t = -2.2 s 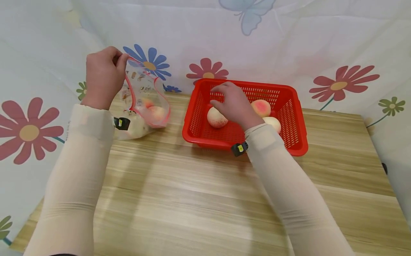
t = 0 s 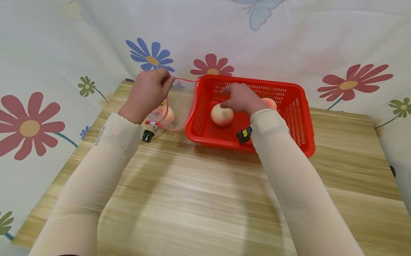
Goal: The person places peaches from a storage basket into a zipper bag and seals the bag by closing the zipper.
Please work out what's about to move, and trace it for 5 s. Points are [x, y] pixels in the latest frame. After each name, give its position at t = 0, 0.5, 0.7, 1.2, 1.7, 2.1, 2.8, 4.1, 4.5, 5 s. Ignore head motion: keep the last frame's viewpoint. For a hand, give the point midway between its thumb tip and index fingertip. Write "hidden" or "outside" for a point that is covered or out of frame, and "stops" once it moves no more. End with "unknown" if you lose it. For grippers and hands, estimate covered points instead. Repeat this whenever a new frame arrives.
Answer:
cream peach with pink speckles: [222, 114] [222, 114] [221, 114] [221, 115] [223, 114] [223, 111] [218, 109] [196, 102] [189, 101] [184, 103]
left hand: [169, 83] [166, 81] [165, 81] [161, 80] [159, 78] [159, 78] [159, 78] [164, 80] stops
right hand: [216, 102] [215, 109] [214, 112] [212, 114] [215, 114] [215, 112] [210, 108] [191, 103] [184, 102] [179, 105]

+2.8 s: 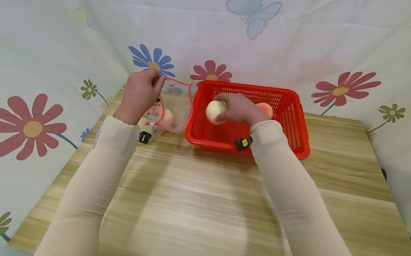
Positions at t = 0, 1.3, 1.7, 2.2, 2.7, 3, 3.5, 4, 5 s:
clear zipper bag with red seal: [164, 110] [164, 111] [164, 111] [163, 112] [163, 113] [165, 113] [165, 114] [169, 115] [148, 103]
pink blushed peach: [164, 119] [164, 119] [164, 119] [164, 119] [164, 119] [164, 119] hidden hidden [150, 122]
cream peach with pink speckles: [217, 112] [196, 105] [190, 104] [184, 106] [185, 105] [177, 116] [177, 116] [177, 116] [164, 107]
left hand: [161, 82] [165, 83] [166, 84] [166, 85] [167, 85] [168, 85] [168, 87] [163, 110] [110, 94]
right hand: [209, 111] [191, 105] [184, 105] [179, 108] [182, 105] [187, 103] [188, 94] [189, 94] [181, 80]

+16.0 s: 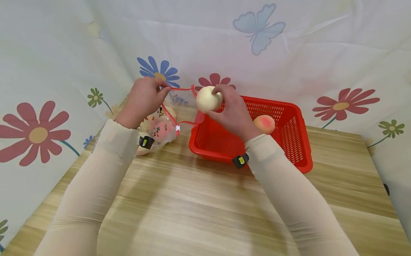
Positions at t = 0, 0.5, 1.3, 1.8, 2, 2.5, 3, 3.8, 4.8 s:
pale cream peach: hidden [195, 106] [186, 121] [181, 125] stops

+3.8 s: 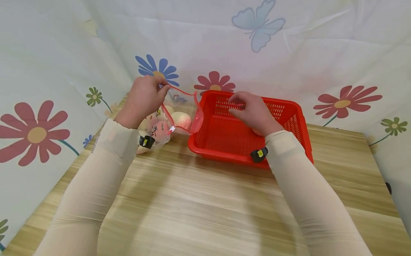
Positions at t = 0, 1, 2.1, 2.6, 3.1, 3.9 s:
yellow peach with pink patch: [263, 124] [263, 124] [262, 125] [261, 125] [257, 123] [248, 118]
right hand: [224, 108] [244, 114] [251, 121] [251, 122] [248, 120] [241, 116]

